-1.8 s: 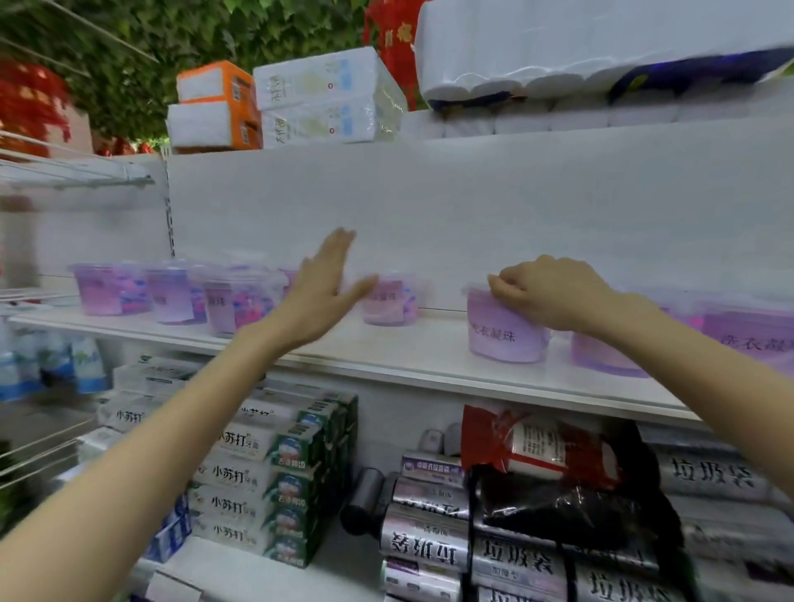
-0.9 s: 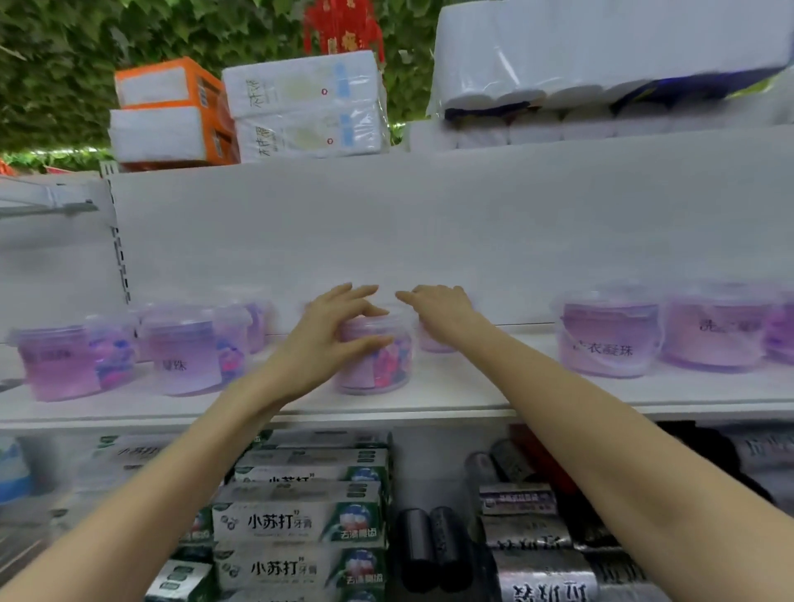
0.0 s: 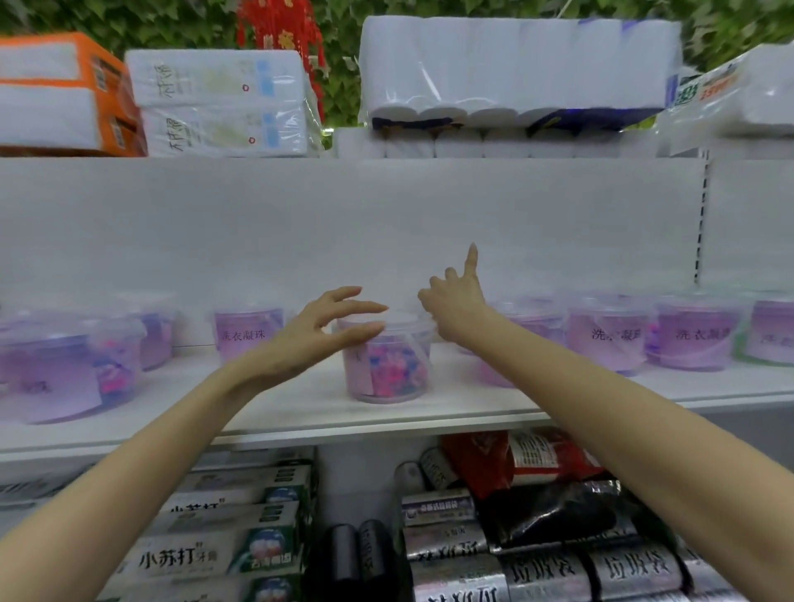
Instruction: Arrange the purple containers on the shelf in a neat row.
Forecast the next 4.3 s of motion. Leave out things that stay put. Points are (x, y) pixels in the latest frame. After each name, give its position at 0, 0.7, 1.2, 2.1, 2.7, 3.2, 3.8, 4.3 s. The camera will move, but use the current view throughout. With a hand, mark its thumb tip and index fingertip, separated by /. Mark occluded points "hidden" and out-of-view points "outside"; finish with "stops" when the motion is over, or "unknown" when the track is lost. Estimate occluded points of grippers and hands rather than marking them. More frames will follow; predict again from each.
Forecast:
purple laundry pod tub: (387, 360) (406, 355) (419, 349) (419, 349) (419, 349) (418, 352) (439, 339) (439, 339)
purple laundry pod tub: (451, 336) (472, 331) hidden hidden hidden hidden hidden hidden
purple laundry pod tub: (248, 333) (248, 333) (248, 333) (300, 320) hidden hidden hidden hidden
purple laundry pod tub: (68, 369) (68, 369) (68, 369) (68, 369) (68, 369) (68, 369) (67, 373) (255, 365)
left hand: (385, 334)/(396, 308) (419, 341)/(404, 314) (307, 281)/(288, 257) (288, 292)/(293, 277) (389, 271)/(398, 304) (427, 344)/(414, 305) (69, 321)/(51, 338) (243, 342)/(243, 309)
right hand: (442, 304)/(433, 297) (475, 321)/(456, 282) (466, 332)/(445, 292) (463, 330)/(460, 289) (464, 334)/(461, 300) (446, 355)/(424, 304) (292, 345)/(272, 286) (231, 341)/(238, 287)

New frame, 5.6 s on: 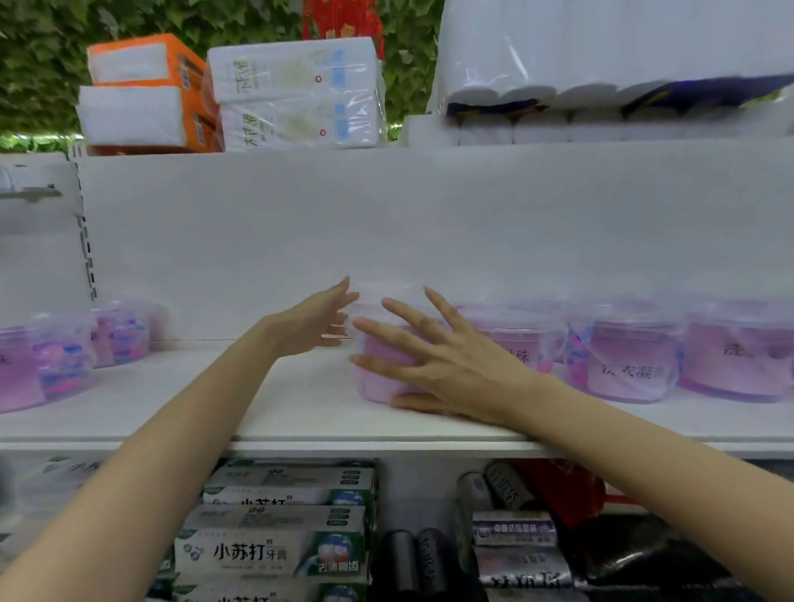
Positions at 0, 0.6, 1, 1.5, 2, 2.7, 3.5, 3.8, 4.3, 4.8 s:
purple laundry pod tub: (37, 362) (37, 362) (37, 362) (157, 356) (265, 357) (284, 368) (299, 362) stops
purple laundry pod tub: (120, 333) (120, 333) (120, 333) (120, 333) (120, 333) (121, 331) (228, 346) (244, 341) hidden hidden
left hand: (353, 277)/(362, 294) (254, 202)/(267, 208) outside (110, 304)/(115, 321) (197, 310)/(221, 323) (103, 347)/(97, 304) (232, 310)/(243, 308) (223, 282)/(233, 286) (223, 264)/(276, 312) (280, 368)/(262, 276)
right hand: (391, 393)/(357, 344) (369, 389)/(342, 332) (245, 379)/(229, 324) (208, 374)/(193, 309) (218, 355)/(218, 291) (204, 367)/(193, 327) (253, 393)/(216, 331) (325, 372)/(295, 306) (395, 369)/(380, 303) (460, 385)/(422, 335)

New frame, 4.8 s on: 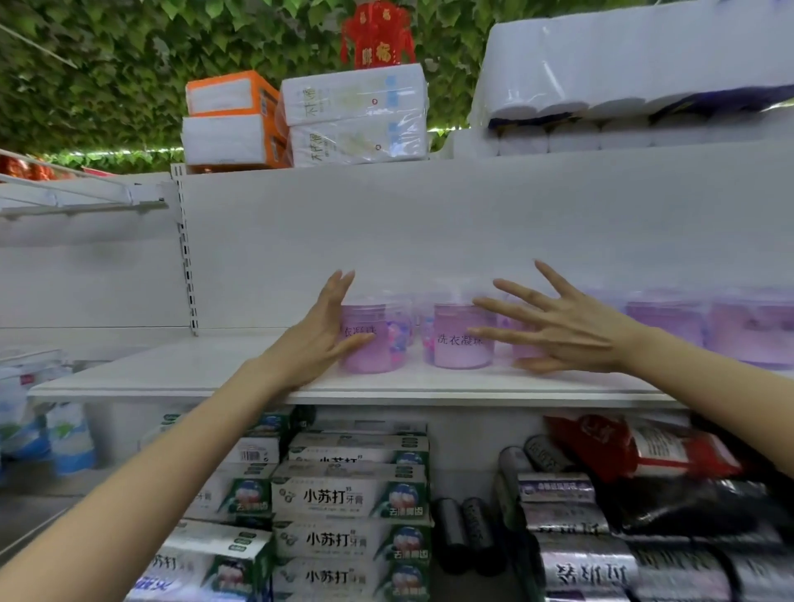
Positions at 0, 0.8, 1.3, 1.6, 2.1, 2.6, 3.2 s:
purple laundry pod tub: (375, 335) (352, 332) (352, 332) (352, 332) (352, 332) hidden hidden
left hand: (378, 335)/(357, 266) (464, 342)/(479, 300) (562, 315)/(556, 286) (584, 315)/(562, 289) outside outside outside
right hand: (513, 354)/(480, 315) (562, 350)/(540, 299) (722, 310)/(702, 253) outside/(777, 252) outside outside outside

